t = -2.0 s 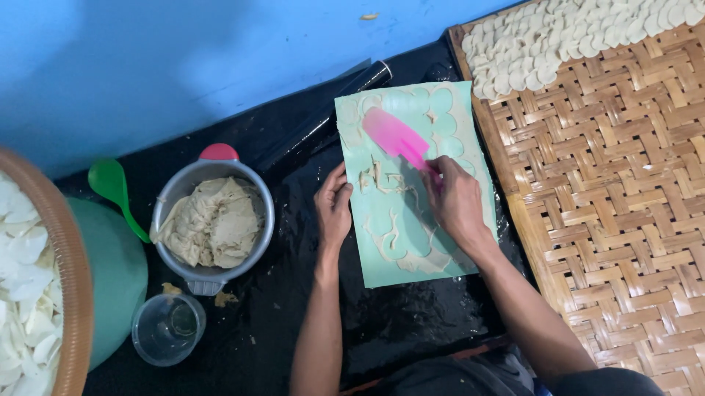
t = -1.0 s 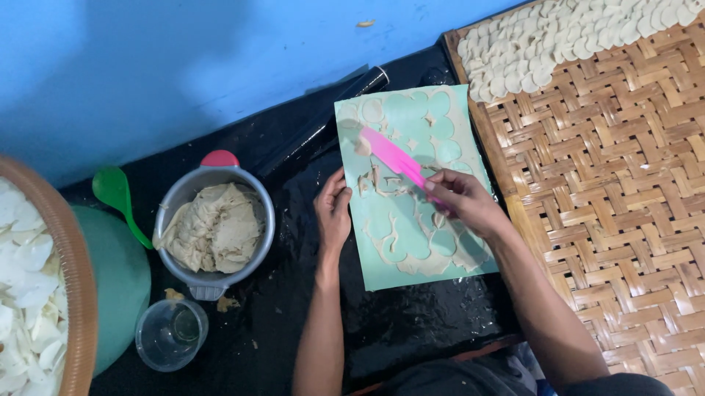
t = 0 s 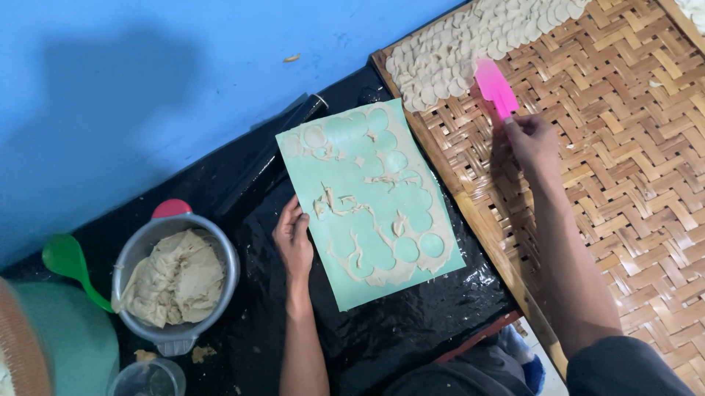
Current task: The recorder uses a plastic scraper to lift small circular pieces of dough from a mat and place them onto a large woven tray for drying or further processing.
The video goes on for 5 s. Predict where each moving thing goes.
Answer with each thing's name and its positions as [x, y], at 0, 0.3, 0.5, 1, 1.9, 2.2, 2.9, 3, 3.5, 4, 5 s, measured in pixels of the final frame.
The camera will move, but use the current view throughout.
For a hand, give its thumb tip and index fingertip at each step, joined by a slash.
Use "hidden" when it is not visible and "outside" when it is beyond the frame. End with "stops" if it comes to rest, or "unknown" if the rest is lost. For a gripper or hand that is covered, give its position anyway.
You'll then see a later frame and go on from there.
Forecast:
pink plastic scraper: [498, 91] [509, 93] [516, 84] [366, 148] [351, 156] [343, 158] [366, 142] [359, 143] [351, 144] [402, 130] [515, 88]
small round dough piece: [314, 136] [314, 136] [314, 136] [314, 136] [314, 136] [314, 136] [314, 136] [314, 136] [316, 133] [373, 110] [498, 64]
right hand: [507, 119]/[506, 124] [516, 124]/[528, 123] [523, 127]/[532, 120] [395, 178]/[399, 168] [387, 183]/[384, 170] [380, 180]/[374, 169] [394, 170]/[399, 161] [389, 170]/[392, 159] [381, 173]/[384, 165] [428, 162]/[426, 159] [525, 119]/[533, 114]

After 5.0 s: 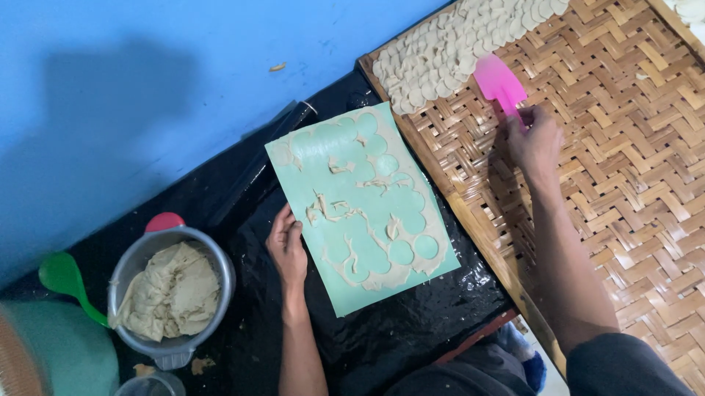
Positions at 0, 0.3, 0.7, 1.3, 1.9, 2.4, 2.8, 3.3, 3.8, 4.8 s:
pink plastic scraper: [502, 87] [503, 80] [350, 161] [335, 155] [329, 149] [325, 152] [334, 140] [324, 153] [320, 158] [473, 98]
small round dough piece: [281, 154] [281, 154] [281, 154] [281, 154] [281, 154] [281, 154] [281, 154] [281, 154] [285, 147] [453, 73]
right hand: [514, 118]/[521, 112] [516, 117]/[523, 114] [385, 190]/[385, 176] [367, 185]/[370, 175] [361, 177]/[362, 167] [356, 181]/[358, 170] [364, 173]/[370, 165] [353, 183]/[358, 174] [350, 185]/[353, 185] [489, 130]/[486, 131]

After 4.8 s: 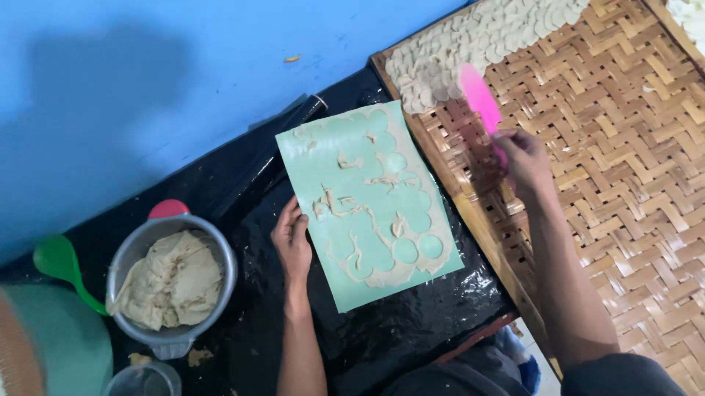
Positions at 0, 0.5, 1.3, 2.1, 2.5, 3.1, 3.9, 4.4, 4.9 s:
pink plastic scraper: [483, 103] [510, 89] [515, 99] [410, 213] [440, 236] [418, 224] [414, 213] [399, 160] [380, 225]
light green mat: [369, 205] [369, 205] [369, 205] [317, 205] [317, 199] [319, 206] [332, 203] [336, 210] [340, 215]
small round dough piece: [465, 77] [494, 65] [497, 77] hidden hidden hidden hidden hidden hidden
leftover dough scraps: [403, 271] [403, 271] [403, 271] [403, 271] [403, 271] [372, 241] [353, 242] [362, 233] [352, 231]
left hand: [305, 217]/[300, 195] [306, 217]/[301, 196] [305, 217]/[299, 196] [266, 249]/[240, 232] [310, 313]/[288, 304] [307, 324]/[298, 307] [310, 322]/[302, 301] [307, 330]/[298, 310] [304, 327]/[299, 309]
right hand: [496, 136]/[494, 137] [520, 119]/[520, 121] [528, 143]/[535, 133] [442, 242]/[442, 227] [478, 260]/[477, 244] [449, 251]/[447, 233] [461, 254]/[449, 225] [427, 183]/[428, 170] [442, 244]/[414, 223]

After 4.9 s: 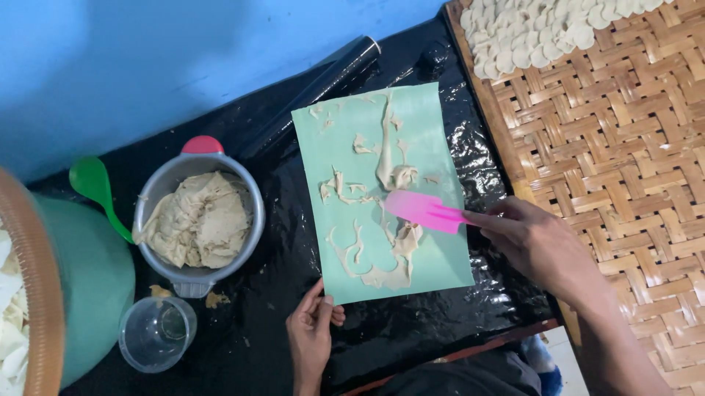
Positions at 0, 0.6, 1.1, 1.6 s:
pink plastic scraper: [425, 211] [419, 157] [418, 114] [399, 124]
right hand: [492, 243]/[464, 215] [456, 181]/[452, 165] [447, 143]/[451, 130] [434, 151]/[436, 135]

